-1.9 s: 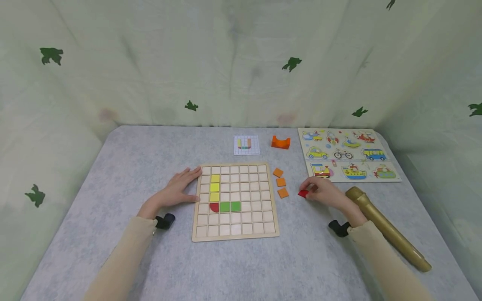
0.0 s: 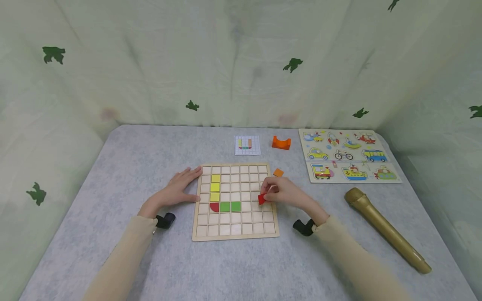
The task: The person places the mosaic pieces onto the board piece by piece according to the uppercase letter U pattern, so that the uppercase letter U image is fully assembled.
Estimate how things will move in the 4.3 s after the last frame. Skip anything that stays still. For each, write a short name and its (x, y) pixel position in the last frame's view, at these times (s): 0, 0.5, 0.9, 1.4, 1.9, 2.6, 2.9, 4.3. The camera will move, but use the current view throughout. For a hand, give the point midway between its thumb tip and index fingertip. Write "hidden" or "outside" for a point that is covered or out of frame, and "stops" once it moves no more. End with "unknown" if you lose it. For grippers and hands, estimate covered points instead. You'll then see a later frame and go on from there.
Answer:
red quarter-circle tile: (262, 199) (247, 205) stops
orange square tile: (283, 193) (283, 193) (283, 193) (283, 193) (283, 193) (283, 193) (283, 193) (261, 192)
right hand: (256, 196) (243, 201) (241, 202) (240, 203) (260, 193) (281, 189) (279, 191) (256, 188)

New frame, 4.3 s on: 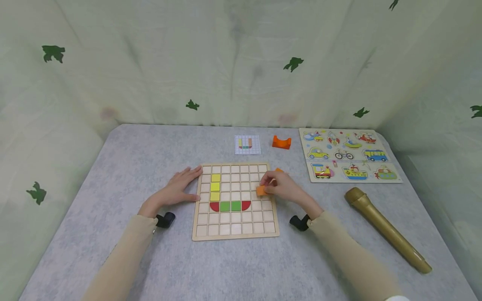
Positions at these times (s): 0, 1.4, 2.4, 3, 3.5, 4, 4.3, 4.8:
orange square tile: (261, 191) (246, 196) stops
orange square tile: (281, 182) (281, 182) (281, 182) (282, 184) (276, 183) (255, 186) (247, 185) (246, 186)
right hand: (256, 188) (241, 192) (277, 179) (277, 182) (271, 180) (249, 181) (242, 182) (240, 182)

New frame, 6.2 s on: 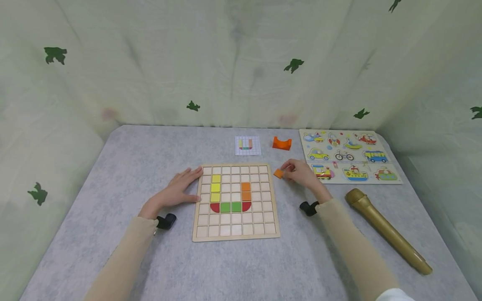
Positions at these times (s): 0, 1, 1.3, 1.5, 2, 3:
orange square tile: (279, 173) (278, 174) (275, 172) (269, 173) (250, 177) (245, 178)
right hand: (275, 172) (273, 172) (269, 169) (264, 170) (245, 173) (239, 176)

